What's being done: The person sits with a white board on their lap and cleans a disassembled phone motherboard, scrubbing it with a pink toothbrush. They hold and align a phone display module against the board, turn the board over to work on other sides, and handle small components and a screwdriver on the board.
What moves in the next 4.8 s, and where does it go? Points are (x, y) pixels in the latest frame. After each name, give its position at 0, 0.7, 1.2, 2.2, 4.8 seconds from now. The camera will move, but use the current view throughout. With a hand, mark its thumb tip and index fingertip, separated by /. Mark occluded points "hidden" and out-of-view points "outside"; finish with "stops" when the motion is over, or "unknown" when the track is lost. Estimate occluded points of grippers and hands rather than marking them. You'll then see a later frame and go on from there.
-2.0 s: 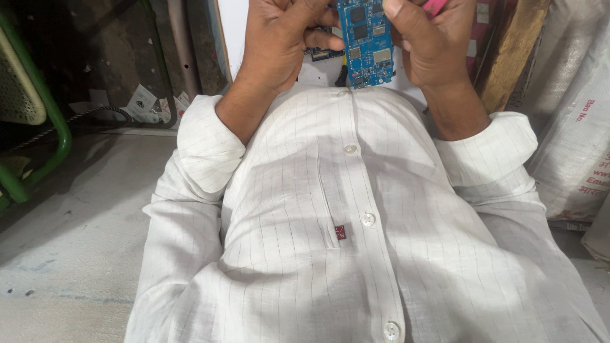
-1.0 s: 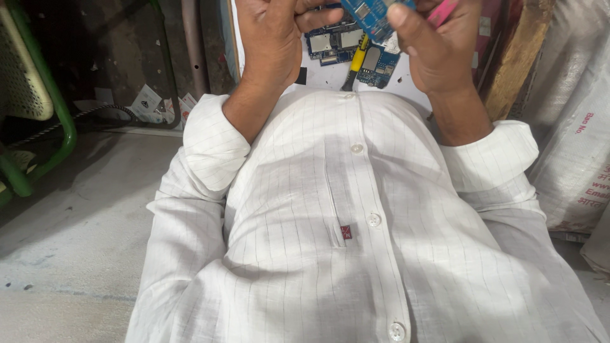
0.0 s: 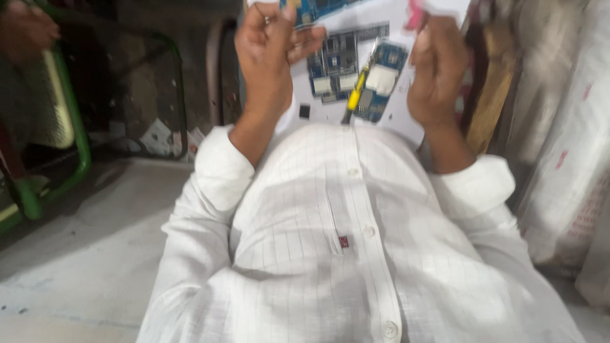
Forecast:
blue phone motherboard: (319, 7) outside outside (315, 11) hidden
pink toothbrush: (416, 17) (373, 26) (380, 19) (439, 43) (384, 57)
left hand: (287, 16)/(289, 18) (313, 20)/(312, 21) (304, 17)/(301, 22) (288, 13)/(288, 16) unknown
right hand: (417, 38)/(415, 40) (385, 42)/(377, 24) (396, 42)/(393, 20) (461, 14)/(438, 8) (386, 64)/(393, 51)

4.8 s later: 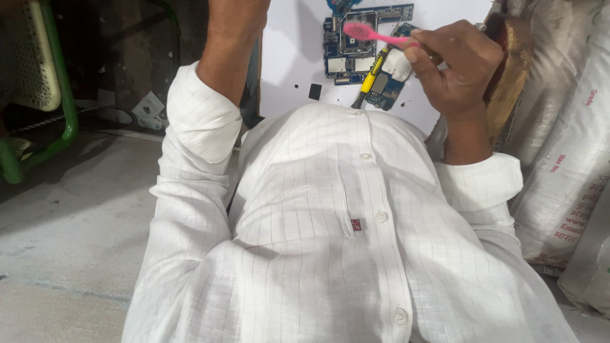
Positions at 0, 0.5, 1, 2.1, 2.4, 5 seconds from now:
blue phone motherboard: hidden hidden (381, 20) (391, 19) (391, 16) (481, 13)
pink toothbrush: (400, 41) (441, 4) (466, 31) (469, 31) (474, 28) (552, 18)
right hand: (402, 49)/(410, 36) (441, 15)/(448, 19) (431, 45)/(418, 27) (422, 34)/(418, 40) (427, 33)/(420, 35) outside

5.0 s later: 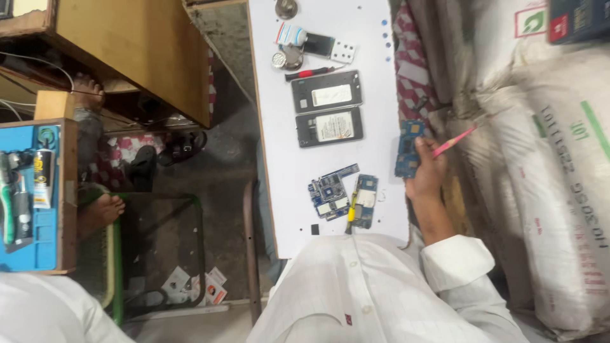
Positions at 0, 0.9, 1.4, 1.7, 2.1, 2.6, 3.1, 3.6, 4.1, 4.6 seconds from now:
blue phone motherboard: (410, 149) (408, 145) (388, 156) (347, 175) (309, 144) (314, 145) (312, 144) (313, 142) (308, 141) (306, 141)
pink toothbrush: (454, 141) (456, 137) (435, 147) (374, 154) (355, 128) (333, 160) (335, 158) (359, 153) (375, 150) (365, 165)
right hand: (419, 134)/(420, 136) (417, 130)/(419, 131) (390, 149)/(395, 146) (350, 169)/(350, 161) (356, 151)/(353, 133) (348, 170)/(336, 158) (351, 169)/(339, 158) (370, 165)/(365, 157) (380, 164)/(378, 149) (376, 176)/(370, 164)

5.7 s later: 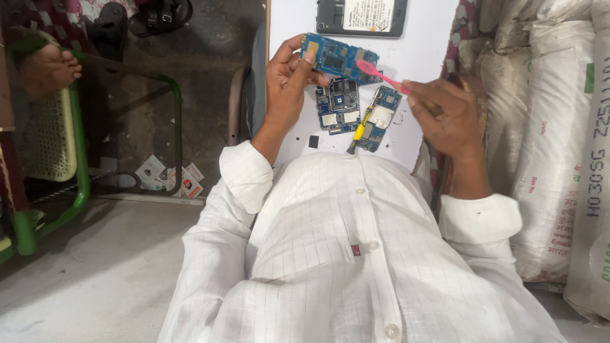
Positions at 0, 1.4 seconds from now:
pink toothbrush: (400, 88) (397, 59)
right hand: (411, 99)/(408, 83) (405, 76)/(405, 59)

